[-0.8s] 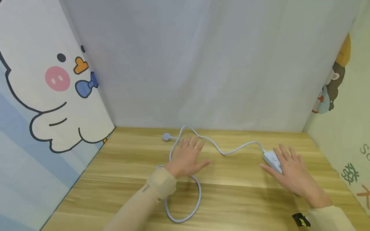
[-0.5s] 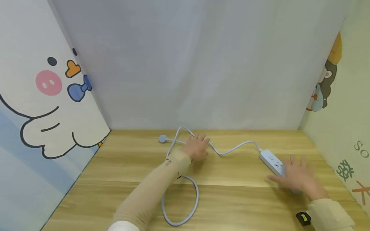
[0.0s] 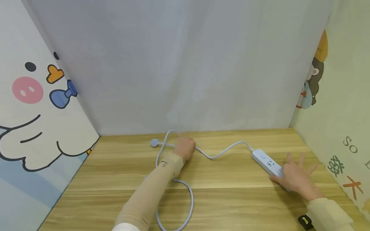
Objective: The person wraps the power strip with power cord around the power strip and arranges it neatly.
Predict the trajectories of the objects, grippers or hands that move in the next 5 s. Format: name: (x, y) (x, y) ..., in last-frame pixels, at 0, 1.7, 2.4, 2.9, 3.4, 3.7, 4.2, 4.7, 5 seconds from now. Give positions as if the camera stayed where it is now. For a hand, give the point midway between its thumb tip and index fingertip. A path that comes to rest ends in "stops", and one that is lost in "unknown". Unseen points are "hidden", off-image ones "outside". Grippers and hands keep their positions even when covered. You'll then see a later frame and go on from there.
white power strip with cord: (272, 169) (249, 180) (250, 157) (262, 127) (269, 130) (260, 147) (249, 188) (252, 162) (254, 154)
right hand: (268, 172) (250, 176) (251, 160) (259, 135) (265, 137) (257, 153) (250, 191) (252, 168) (253, 157)

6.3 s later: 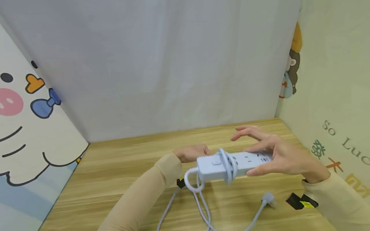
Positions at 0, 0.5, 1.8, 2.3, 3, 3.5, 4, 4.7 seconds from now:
white power strip with cord: (236, 165) (237, 168) (252, 123) (238, 173) (237, 159) (243, 132) (252, 114) (226, 168)
left hand: (210, 162) (218, 142) (200, 165) (200, 168) (220, 148) (224, 158) (224, 190) unknown
right hand: (237, 160) (238, 169) (251, 128) (240, 168) (240, 164) (247, 140) (254, 122) (231, 166)

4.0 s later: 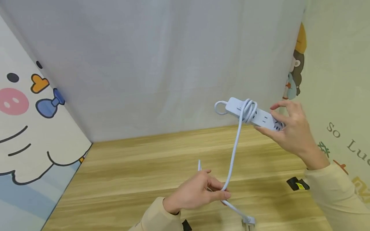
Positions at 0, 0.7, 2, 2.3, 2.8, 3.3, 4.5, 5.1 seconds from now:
white power strip with cord: (255, 116) (229, 169) (236, 149) (241, 147) (239, 158) (241, 159) (249, 123) (264, 109)
right hand: (257, 123) (234, 167) (241, 152) (246, 150) (245, 156) (247, 158) (256, 128) (268, 118)

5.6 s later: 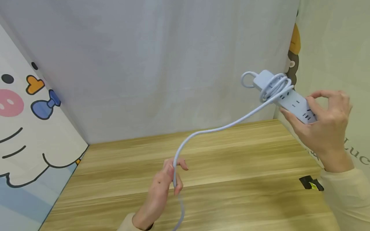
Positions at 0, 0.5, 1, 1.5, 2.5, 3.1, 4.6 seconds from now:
white power strip with cord: (285, 96) (294, 87) (278, 128) (252, 184) (256, 125) (280, 101) (242, 146)
left hand: (176, 173) (183, 186) (177, 155) (186, 127) (211, 151) (188, 175) (209, 140)
right hand: (285, 109) (291, 99) (280, 131) (259, 182) (259, 132) (280, 111) (246, 153)

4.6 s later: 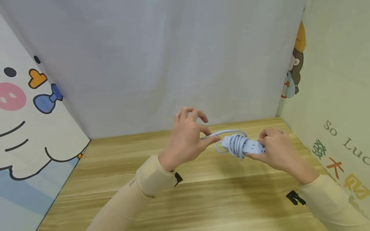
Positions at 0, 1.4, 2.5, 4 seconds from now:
white power strip with cord: (244, 146) (251, 115) (223, 158) (218, 183)
left hand: (211, 139) (215, 169) (209, 137) (196, 168)
right hand: (249, 153) (253, 124) (226, 160) (222, 179)

